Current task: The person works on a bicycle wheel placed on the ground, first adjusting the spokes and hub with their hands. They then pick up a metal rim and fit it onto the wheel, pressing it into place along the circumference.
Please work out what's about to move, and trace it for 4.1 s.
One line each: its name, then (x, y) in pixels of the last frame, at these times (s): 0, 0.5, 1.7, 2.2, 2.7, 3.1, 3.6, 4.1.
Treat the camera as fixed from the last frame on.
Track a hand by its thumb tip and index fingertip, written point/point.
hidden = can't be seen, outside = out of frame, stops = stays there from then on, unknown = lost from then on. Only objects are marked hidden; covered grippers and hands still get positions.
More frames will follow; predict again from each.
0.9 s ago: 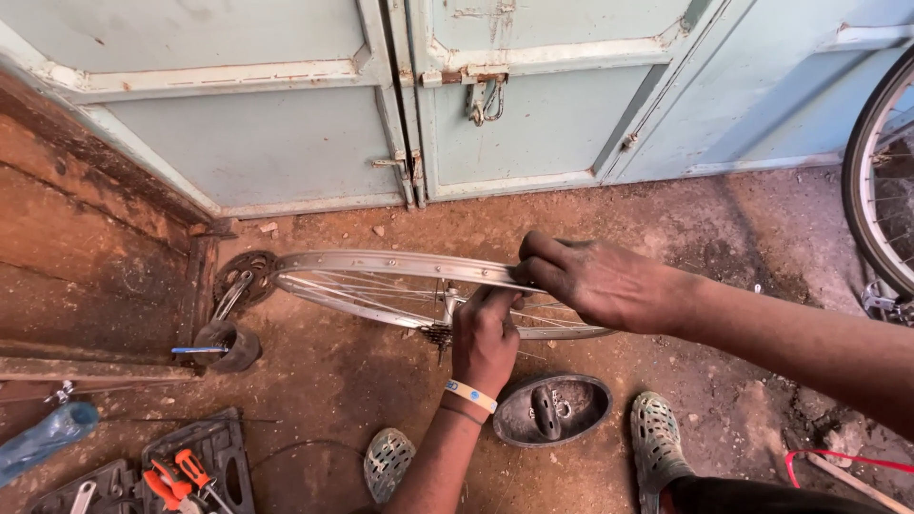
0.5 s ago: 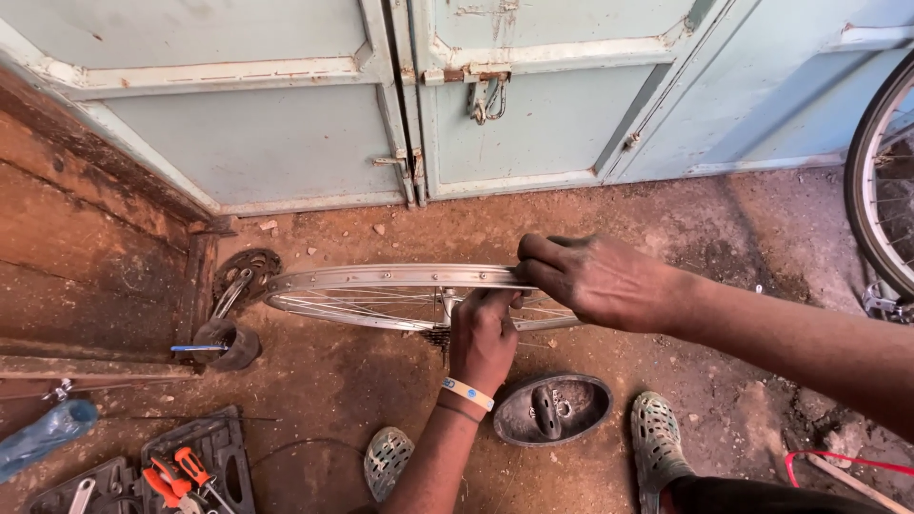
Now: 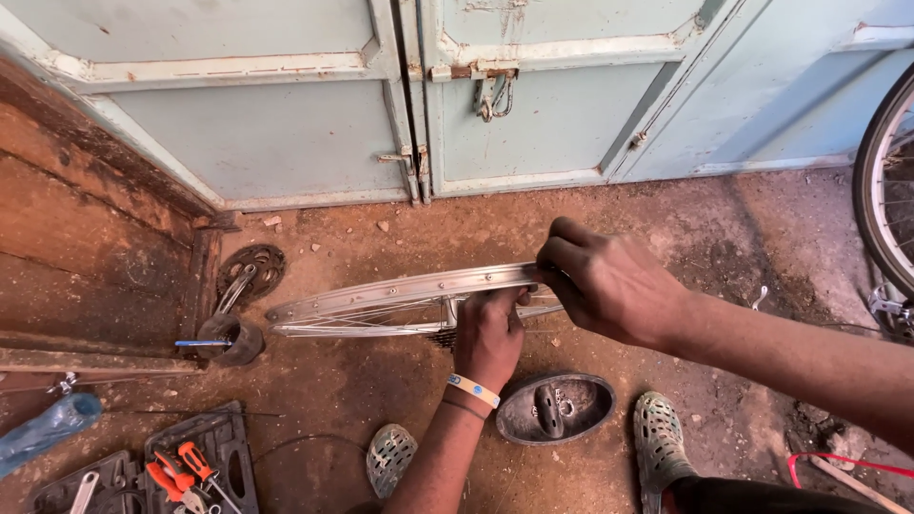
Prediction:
left hand: (508, 304)/(526, 295) (517, 314)/(531, 300) (509, 309)/(528, 302) (510, 308)/(533, 301) (515, 309)/(534, 307) stops
right hand: (547, 280)/(547, 284) (544, 280)/(548, 279) (562, 279)/(535, 285) (567, 280)/(538, 282) (581, 283)/(538, 283) (565, 284)/(542, 286) stops

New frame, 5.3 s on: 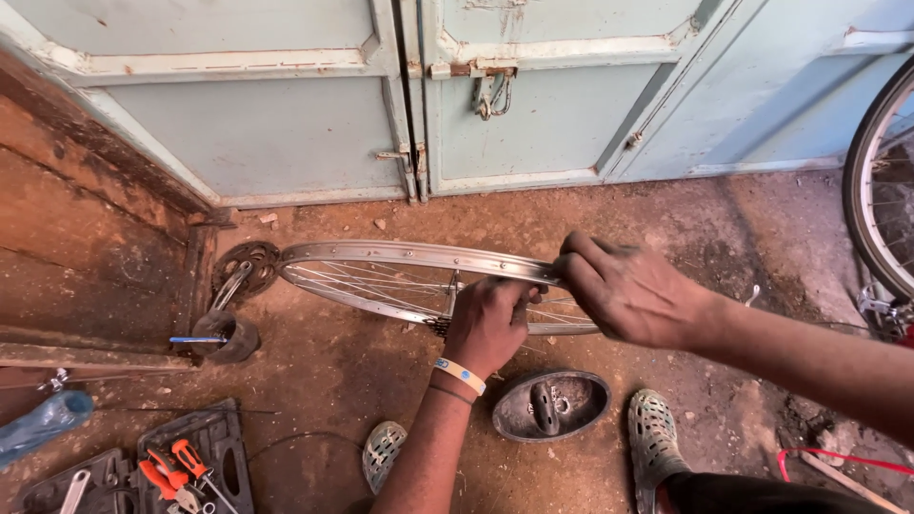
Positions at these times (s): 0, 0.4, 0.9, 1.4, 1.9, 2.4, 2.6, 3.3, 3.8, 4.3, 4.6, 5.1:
silver spoked bicycle wheel without tire: (450, 288) (461, 282) (475, 283) (479, 282) (484, 271) (491, 263) (497, 261) (488, 266) stops
left hand: (522, 295)/(529, 299) (556, 289)/(548, 295) (553, 289)/(552, 290) (558, 295)/(555, 295) (542, 288)/(548, 287) (529, 266)/(533, 261) (522, 264)/(529, 276) (562, 285)/(570, 284) (567, 281)/(581, 278) (568, 276)/(585, 276) (569, 274)/(586, 271) (572, 277)/(581, 277)
right hand: (572, 301)/(569, 290) (553, 424)/(550, 418) (563, 403)/(562, 399) (602, 308)/(620, 281) (589, 285)/(593, 262) (602, 275)/(598, 254) (604, 275)/(600, 253) (598, 280)/(614, 266) (611, 275)/(615, 272) (614, 267)/(613, 261) stops

